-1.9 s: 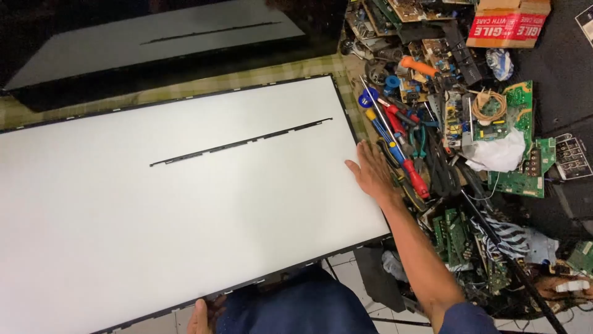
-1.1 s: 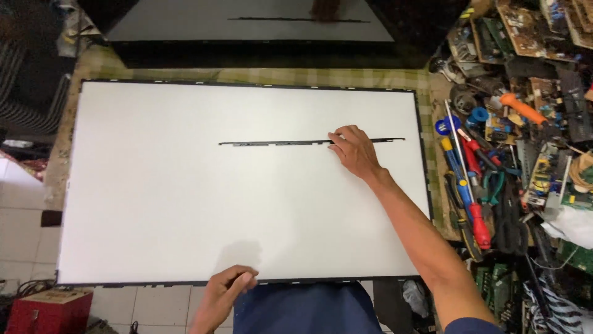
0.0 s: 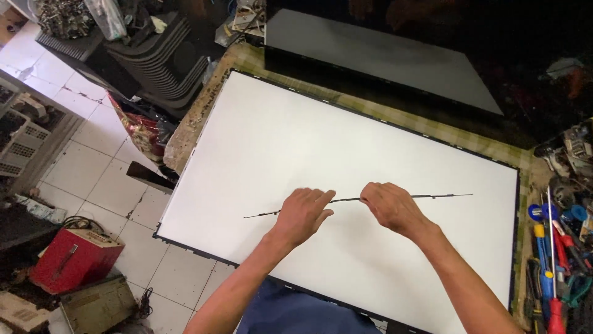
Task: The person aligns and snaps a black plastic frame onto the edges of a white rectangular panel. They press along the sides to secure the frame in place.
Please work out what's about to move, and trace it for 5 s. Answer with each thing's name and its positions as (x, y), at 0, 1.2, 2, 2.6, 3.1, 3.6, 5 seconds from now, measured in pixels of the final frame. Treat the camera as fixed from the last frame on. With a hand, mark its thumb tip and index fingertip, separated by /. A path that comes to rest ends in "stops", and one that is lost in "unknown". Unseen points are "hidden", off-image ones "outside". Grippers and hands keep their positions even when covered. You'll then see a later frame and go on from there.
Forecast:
thin black plastic frame strip: (355, 199) (206, 157) (205, 152) (203, 150) (201, 150) (203, 153) (209, 155)
left hand: (330, 212)/(331, 197) (201, 167)/(198, 158) (197, 165)/(196, 158) (196, 166)/(194, 158) (192, 164)/(192, 157) (192, 166)/(192, 156) (223, 95)/(223, 93)
right hand: (364, 203)/(369, 204) (299, 212)/(300, 199) (201, 142)/(211, 137) (196, 143)/(203, 140) (193, 139)/(205, 138) (198, 139)/(207, 132) (206, 161)/(209, 152)

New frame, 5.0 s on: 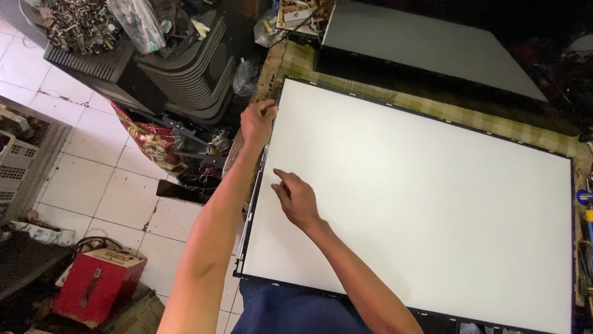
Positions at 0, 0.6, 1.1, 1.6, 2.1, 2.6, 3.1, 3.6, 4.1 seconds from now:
left hand: (275, 106)/(273, 102) (269, 106)/(271, 105) (271, 108)/(274, 105) (272, 106)/(273, 109) (272, 107)/(276, 108) (275, 104)/(277, 104) (278, 101)/(277, 108) (277, 107)/(263, 118) (262, 168)/(261, 163)
right hand: (275, 185)/(274, 173) (328, 232)/(325, 220) (320, 241)/(317, 228) (246, 261)/(245, 230) (249, 261)/(240, 248) (253, 262)/(246, 246) (248, 264)/(239, 247) (241, 264)/(231, 247) (242, 263)/(235, 239)

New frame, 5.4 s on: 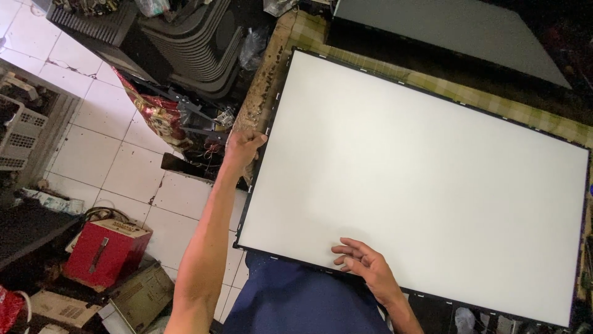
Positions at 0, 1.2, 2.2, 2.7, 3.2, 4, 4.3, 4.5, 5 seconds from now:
left hand: (264, 137)/(266, 141) (293, 45)/(289, 46) (281, 49)/(277, 48) (293, 52)/(278, 54) (292, 49)/(291, 57) (292, 49)/(284, 50) (293, 50)/(270, 43) (290, 49)/(273, 44) (281, 51)/(289, 55)
right hand: (346, 260)/(340, 241) (369, 263)/(364, 246) stops

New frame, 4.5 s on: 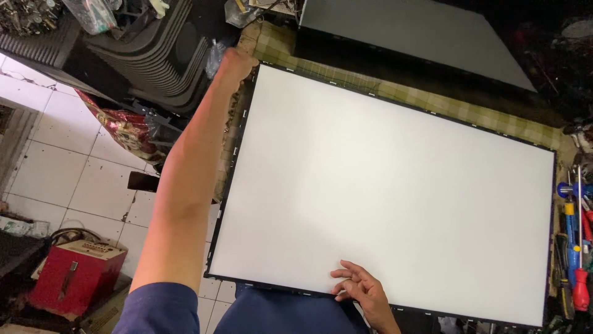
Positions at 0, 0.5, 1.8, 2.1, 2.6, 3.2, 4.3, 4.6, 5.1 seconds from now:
left hand: (256, 62)/(238, 56) (248, 63)/(256, 66) (252, 103)/(233, 110) (244, 125)/(243, 127) (238, 141)/(237, 141) (234, 160)/(234, 158) (221, 204)/(225, 206) (212, 242)/(215, 244) (213, 256)/(213, 247)

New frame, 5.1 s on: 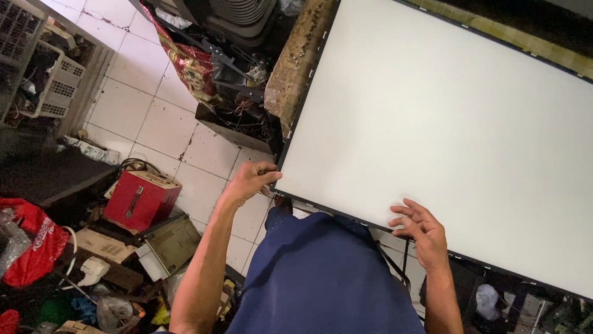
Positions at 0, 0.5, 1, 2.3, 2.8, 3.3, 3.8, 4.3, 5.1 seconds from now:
left hand: (280, 175)/(279, 170) (278, 174)/(277, 170) (274, 180)/(273, 177) (273, 192)/(273, 186) stops
right hand: (405, 220)/(405, 200) (405, 220)/(405, 201) (404, 221)/(405, 201) (293, 183)/(289, 181) (277, 181)/(279, 186) (280, 186)/(281, 192) (282, 184)/(280, 188) (282, 185)/(278, 192) (297, 194)/(293, 197)

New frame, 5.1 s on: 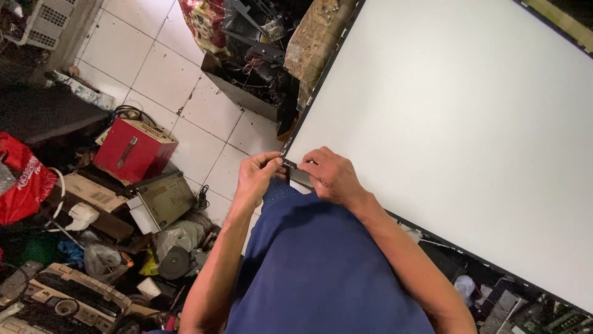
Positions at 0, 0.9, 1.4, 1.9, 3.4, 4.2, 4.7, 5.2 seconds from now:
left hand: (281, 160)/(281, 155) (282, 158)/(282, 155) (277, 157)/(281, 157) (277, 156)/(282, 156) (277, 161)/(279, 157) (284, 146)/(284, 144) (287, 135)/(289, 140) (288, 128)/(286, 143)
right hand: (308, 168)/(304, 171) (312, 174)/(310, 175) (311, 174)/(309, 175) (313, 175)/(311, 176) (386, 202)/(381, 198) stops

